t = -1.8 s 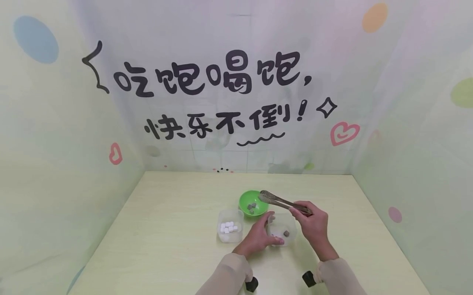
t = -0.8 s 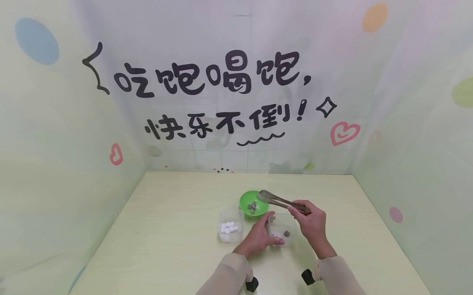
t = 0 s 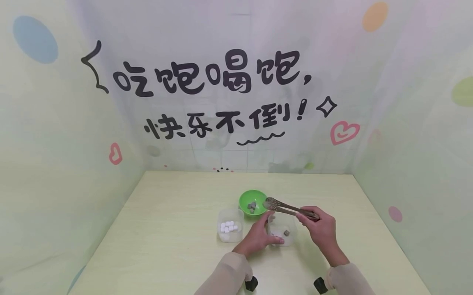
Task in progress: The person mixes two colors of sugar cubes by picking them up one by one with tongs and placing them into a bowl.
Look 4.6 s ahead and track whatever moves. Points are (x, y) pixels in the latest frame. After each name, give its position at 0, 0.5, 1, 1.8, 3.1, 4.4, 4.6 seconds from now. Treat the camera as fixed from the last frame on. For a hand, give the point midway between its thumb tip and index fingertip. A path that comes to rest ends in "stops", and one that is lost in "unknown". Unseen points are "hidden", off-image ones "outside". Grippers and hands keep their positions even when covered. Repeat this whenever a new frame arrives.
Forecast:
metal tongs: (291, 211) (297, 214) (300, 220) (297, 227) (294, 226) (299, 220) (300, 218)
gray sugar cube: hidden hidden hidden hidden (274, 229) (273, 220) (273, 217)
right hand: (292, 212) (298, 217) (301, 222) (295, 225) (294, 224) (301, 220) (302, 219)

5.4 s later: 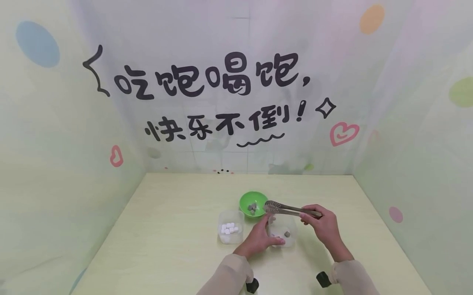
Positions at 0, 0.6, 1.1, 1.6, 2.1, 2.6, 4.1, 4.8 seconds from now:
metal tongs: (293, 211) (289, 206) (287, 205) (290, 207) (295, 213) (300, 220) (296, 230) (295, 230)
right hand: (294, 212) (291, 208) (288, 206) (291, 209) (296, 214) (302, 221) (296, 228) (295, 229)

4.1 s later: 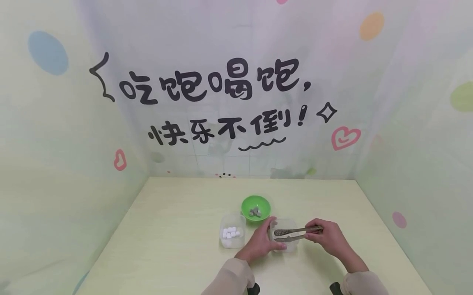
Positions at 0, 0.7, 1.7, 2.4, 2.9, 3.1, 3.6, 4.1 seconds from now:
metal tongs: (298, 234) (296, 234) (303, 222) (298, 211) (290, 205) (289, 203) (284, 198) (283, 197)
gray sugar cube: hidden (276, 236) (277, 222) (271, 209) (265, 200) (264, 198) (259, 194) hidden
right hand: (298, 232) (296, 233) (305, 222) (299, 213) (292, 206) (290, 205) (285, 200) (284, 200)

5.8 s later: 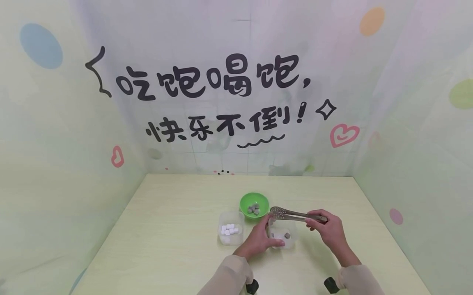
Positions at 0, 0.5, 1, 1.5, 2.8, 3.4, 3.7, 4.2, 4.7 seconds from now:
metal tongs: (298, 216) (299, 224) (297, 229) (295, 231) (300, 224) (298, 214) (295, 211) (288, 205) (287, 204)
gray sugar cube: (273, 235) (273, 235) (273, 235) (274, 234) (273, 223) (271, 211) (268, 206) (262, 200) hidden
right hand: (299, 217) (302, 224) (297, 227) (294, 229) (302, 224) (299, 216) (297, 212) (291, 206) (289, 206)

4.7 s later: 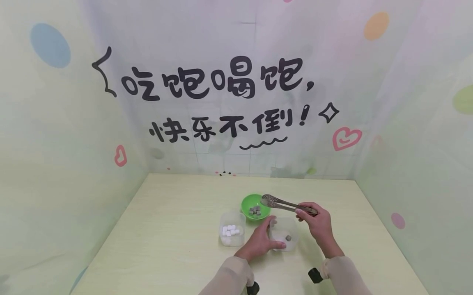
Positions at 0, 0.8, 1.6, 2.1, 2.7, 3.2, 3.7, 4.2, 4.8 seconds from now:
metal tongs: (289, 206) (296, 213) (308, 224) (308, 226) (304, 224) (301, 226) (300, 226) (301, 224) (303, 217)
gray sugar cube: (288, 238) (288, 238) (288, 238) hidden hidden hidden (286, 235) (284, 231) (281, 222)
right hand: (291, 208) (297, 214) (310, 221) (309, 221) (301, 220) (296, 221) (296, 222) (299, 219) (303, 212)

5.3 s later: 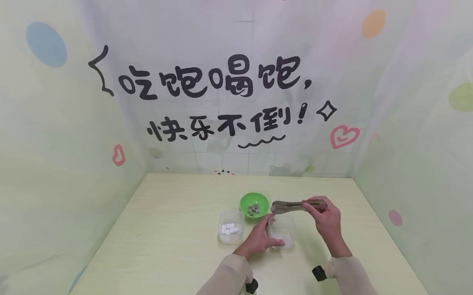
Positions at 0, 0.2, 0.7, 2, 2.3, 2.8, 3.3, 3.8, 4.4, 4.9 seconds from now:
metal tongs: (299, 206) (297, 202) (291, 197) (296, 206) (299, 211) (300, 221) (297, 226) stops
gray sugar cube: (274, 210) (272, 205) (266, 199) hidden hidden hidden hidden hidden hidden hidden
right hand: (299, 203) (297, 199) (291, 195) (296, 203) (299, 208) (300, 216) (294, 220) stops

